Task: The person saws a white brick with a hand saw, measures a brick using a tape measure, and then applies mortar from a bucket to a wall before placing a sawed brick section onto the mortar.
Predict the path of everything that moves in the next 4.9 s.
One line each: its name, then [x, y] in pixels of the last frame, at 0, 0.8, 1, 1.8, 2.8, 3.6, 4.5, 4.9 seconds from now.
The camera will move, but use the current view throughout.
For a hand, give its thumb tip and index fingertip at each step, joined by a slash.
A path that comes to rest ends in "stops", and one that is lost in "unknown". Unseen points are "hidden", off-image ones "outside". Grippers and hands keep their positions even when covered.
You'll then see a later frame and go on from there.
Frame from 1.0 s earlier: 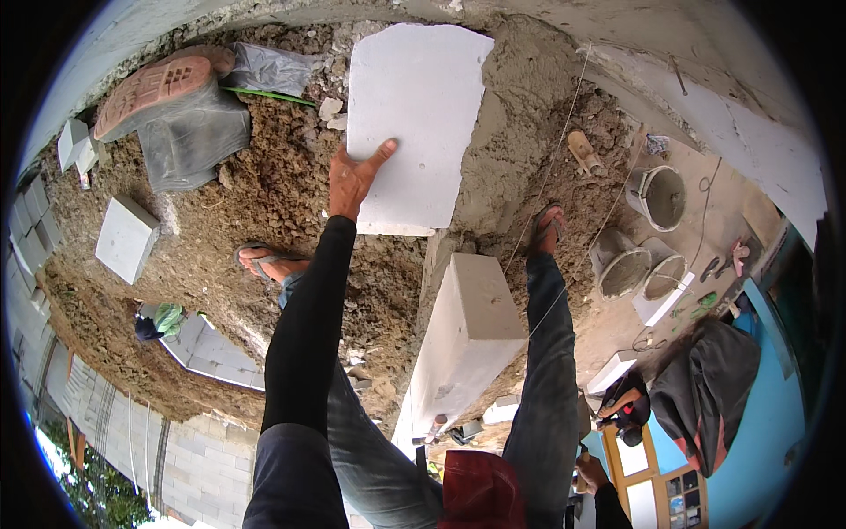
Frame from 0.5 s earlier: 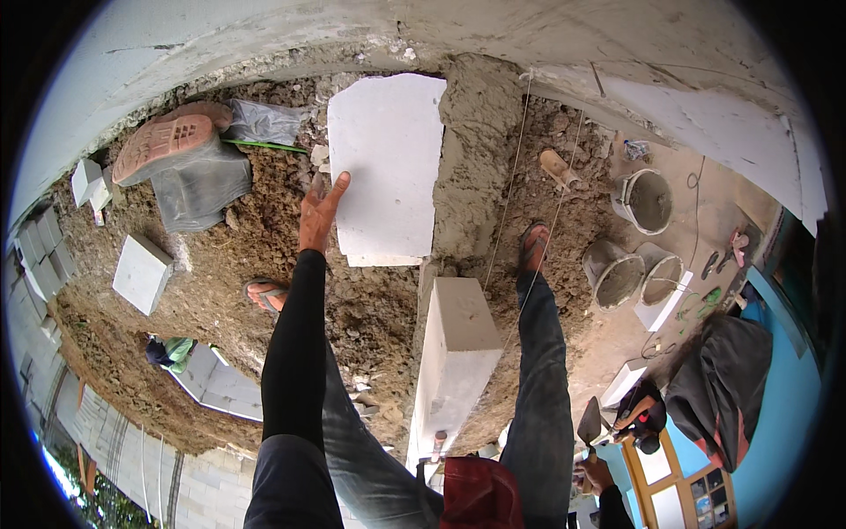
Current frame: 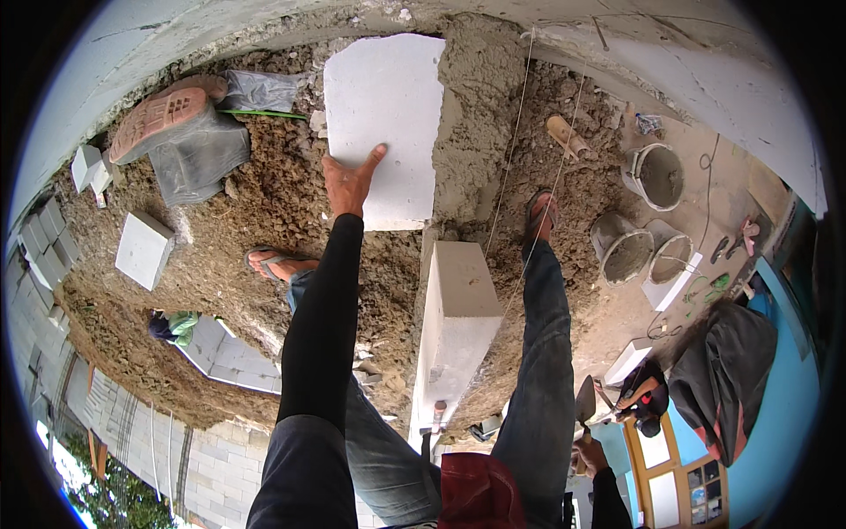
metal mortar trowel: [586, 402] [569, 384] [560, 383] [653, 358] [690, 383] [683, 357] [707, 351] [687, 429]
white bucket of mortar: [623, 250] [623, 250] [623, 250] [623, 250] [623, 250] [625, 255] [664, 388] [672, 496]
left hand: [385, 152]/[341, 159] [347, 320]/[333, 309] [345, 340]/[307, 309] outside [549, 430]/[539, 412] [617, 272]/[604, 270] [634, 405]/[626, 394] [649, 521]/[646, 506]
right hand: [573, 444]/[574, 446] [549, 415]/[553, 422] [551, 405]/[540, 413] [650, 380]/[644, 383] [671, 408]/[669, 408] [678, 381]/[679, 377] [699, 376]/[701, 368] [697, 427]/[702, 416]

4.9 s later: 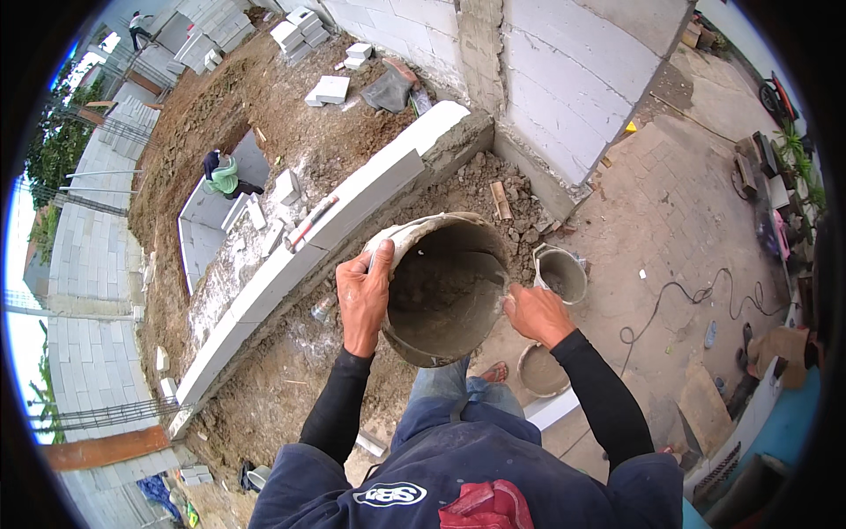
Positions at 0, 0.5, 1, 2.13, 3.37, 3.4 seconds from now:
metal mortar trowel: [486, 283] [434, 265] [432, 241] [480, 186] [472, 156] [471, 159]
white bucket of mortar: [436, 287] [409, 219] [413, 151] [439, 164] [435, 173] [435, 174]
left hand: [387, 241]/[390, 275] [380, 189]/[385, 213] [401, 139]/[398, 167] [426, 190]/[436, 199] [439, 198]/[444, 211] [439, 199]/[444, 212]
right hand: [504, 303]/[514, 298] [464, 277]/[469, 262] [443, 233]/[447, 242] [506, 177]/[515, 189] [482, 164]/[487, 167] [482, 169]/[488, 173]

